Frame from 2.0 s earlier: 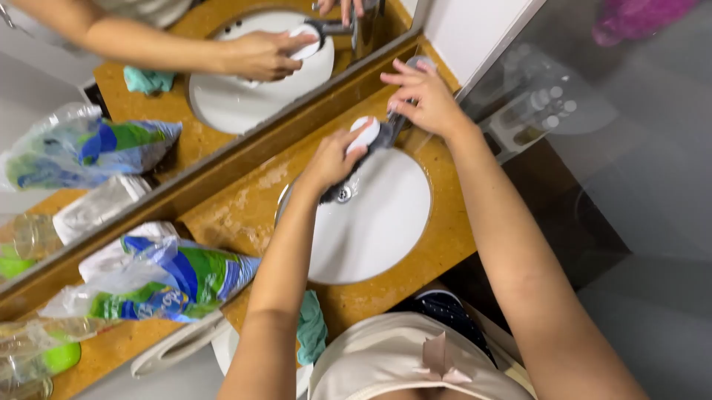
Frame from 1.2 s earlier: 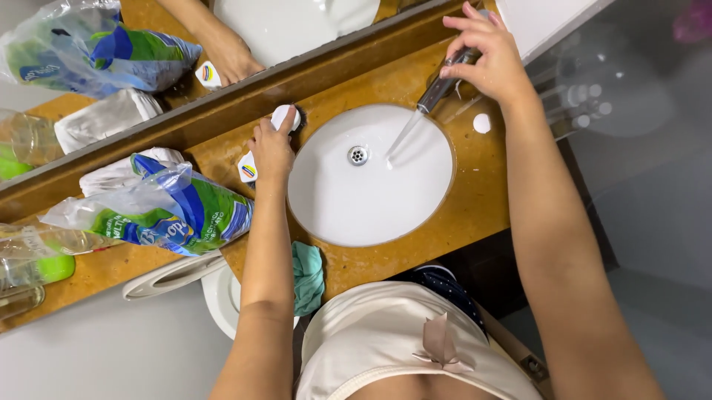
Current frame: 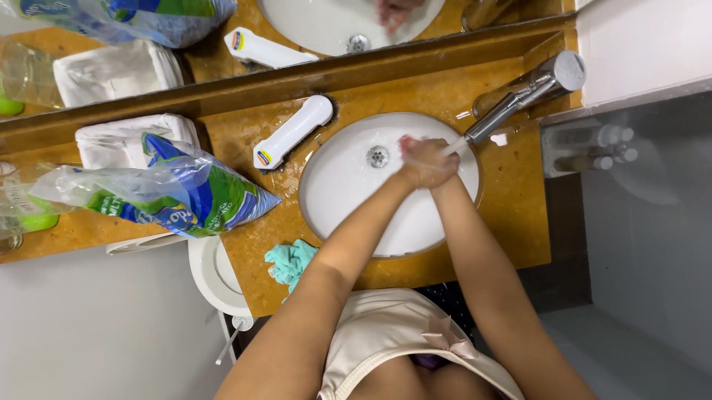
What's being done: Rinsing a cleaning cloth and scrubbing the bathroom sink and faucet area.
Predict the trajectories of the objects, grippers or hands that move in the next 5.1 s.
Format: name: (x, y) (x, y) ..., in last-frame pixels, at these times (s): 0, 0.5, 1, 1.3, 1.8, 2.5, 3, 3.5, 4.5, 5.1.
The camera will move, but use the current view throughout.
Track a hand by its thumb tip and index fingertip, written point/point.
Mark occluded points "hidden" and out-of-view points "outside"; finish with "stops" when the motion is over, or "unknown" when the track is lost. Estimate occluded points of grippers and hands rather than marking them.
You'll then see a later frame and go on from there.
left hand: (450, 164)/(449, 162) (447, 142)/(440, 136) (439, 138)/(438, 148) (440, 136)/(441, 149) (458, 171)/(447, 159) (395, 160)/(396, 170) (440, 148)/(430, 141) (325, 213)/(324, 219) (451, 150)/(448, 162) (329, 236)/(319, 235)
right hand: (442, 126)/(434, 121) (429, 126)/(422, 123) (414, 141)/(405, 143) (448, 142)/(428, 135) (446, 144)/(427, 131) (418, 136)/(409, 125) (428, 145)/(420, 137) (418, 151)/(410, 146) (447, 135)/(439, 127) (410, 209)/(407, 215)

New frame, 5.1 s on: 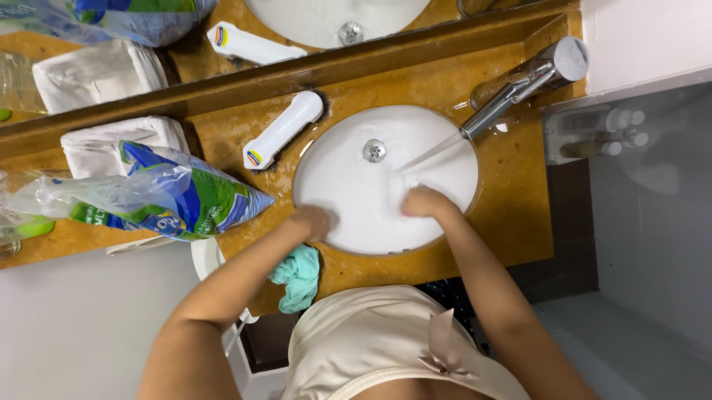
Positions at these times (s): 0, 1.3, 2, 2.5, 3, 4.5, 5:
left hand: (328, 233)/(318, 232) (438, 170)/(443, 172) (442, 161)/(442, 160) (426, 165)/(427, 172) (410, 153)/(409, 161) (433, 135)/(431, 150) (337, 156)/(335, 158)
right hand: (409, 204)/(407, 210) (436, 203)/(424, 197) (412, 206)/(412, 201) (455, 164)/(450, 161) (415, 216)/(418, 224) (417, 148)/(406, 142) (416, 140)/(401, 130)

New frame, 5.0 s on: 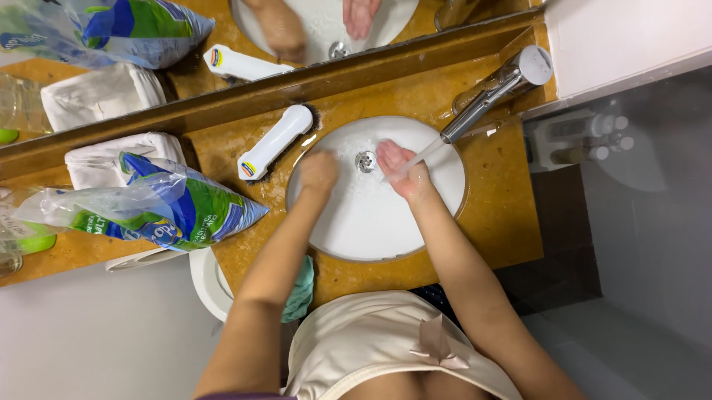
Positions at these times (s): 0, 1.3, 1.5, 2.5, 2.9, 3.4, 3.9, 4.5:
teal cleaning cloth: (300, 289) (262, 335) (296, 327) (395, 215) (412, 212) (414, 210) (409, 211) (400, 201)
left hand: (331, 168)/(329, 170) (301, 264)/(289, 233) (329, 238)/(324, 229) (415, 176)/(407, 171) (422, 166)/(420, 160) (432, 163)/(422, 155) (436, 146)/(438, 145) (426, 138)/(426, 134)
right hand: (404, 149)/(391, 141) (398, 220)/(395, 209) (377, 226)/(370, 213) (420, 152)/(419, 151) (439, 156)/(435, 148) (451, 151)/(444, 148) (433, 170)/(441, 157) (409, 162)/(418, 147)

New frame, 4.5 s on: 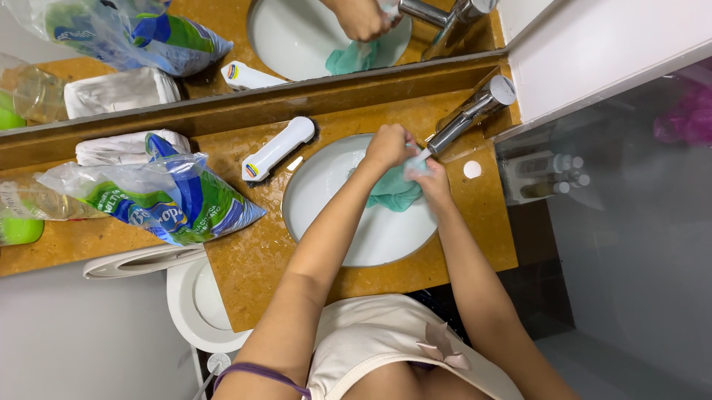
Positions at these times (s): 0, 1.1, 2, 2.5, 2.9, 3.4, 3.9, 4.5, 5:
teal cleaning cloth: (398, 186) (393, 173) (403, 160) (400, 175) (407, 176) (408, 192) (375, 193) (382, 214) (366, 218)
left hand: (415, 152)/(415, 149) (407, 140)/(407, 134) (400, 163)/(407, 151) (382, 191)/(380, 172) (415, 201)/(406, 176) (401, 173)/(406, 177) (372, 200)/(373, 197) (365, 212)/(387, 206) (359, 227)/(356, 226)
right hand: (399, 173)/(407, 160) (385, 161)/(403, 154) (398, 186)/(413, 147) (407, 186)/(414, 154) (417, 185)/(413, 153) (415, 176)/(391, 167) (380, 204)/(380, 180) (376, 230)/(373, 226) (367, 223)/(366, 212)

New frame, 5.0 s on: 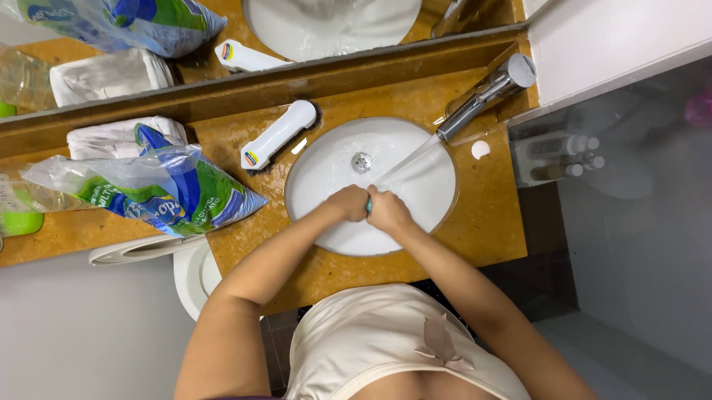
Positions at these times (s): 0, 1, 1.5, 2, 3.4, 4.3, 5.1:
teal cleaning cloth: (369, 206) (372, 219) (368, 211) (373, 207) (346, 163) (354, 203) (382, 212)
left hand: (362, 215)/(360, 214) (366, 205)/(377, 203) (366, 233)/(362, 225) (384, 223)/(380, 216) (372, 171)/(353, 170) (371, 211)/(361, 194) (351, 199)/(351, 195)
right hand: (371, 211)/(369, 200) (366, 241)/(367, 231) (377, 205)/(374, 207) (372, 215)/(374, 182) (474, 121)/(474, 98) (374, 221)/(381, 187) (372, 228)/(392, 205)

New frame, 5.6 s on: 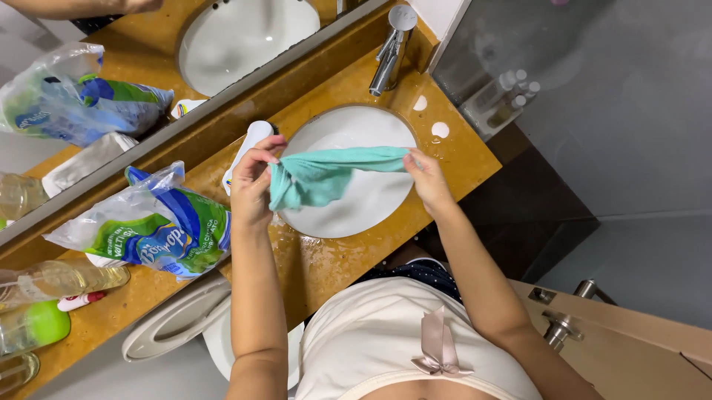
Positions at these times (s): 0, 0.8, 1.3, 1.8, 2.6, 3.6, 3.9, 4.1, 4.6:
teal cleaning cloth: (328, 173) (421, 217) (447, 163) (424, 124) (343, 165) (337, 143) (377, 52) (409, 67) (374, 46)
left hand: (277, 163)/(276, 162) (351, 247)/(353, 239) (437, 169)/(429, 156) (423, 165)/(429, 134) (331, 182)/(314, 172) (330, 115)/(321, 128) (366, 55)/(379, 47) (398, 31)/(408, 49) (389, 53)/(385, 73)
right hand: (404, 155)/(392, 158) (491, 205)/(483, 194) (463, 165)/(482, 147) (411, 119)/(421, 87) (360, 152)/(354, 144) (360, 172)/(353, 150) (408, 176)/(401, 160) (408, 180)/(399, 173) (409, 173)/(402, 168)

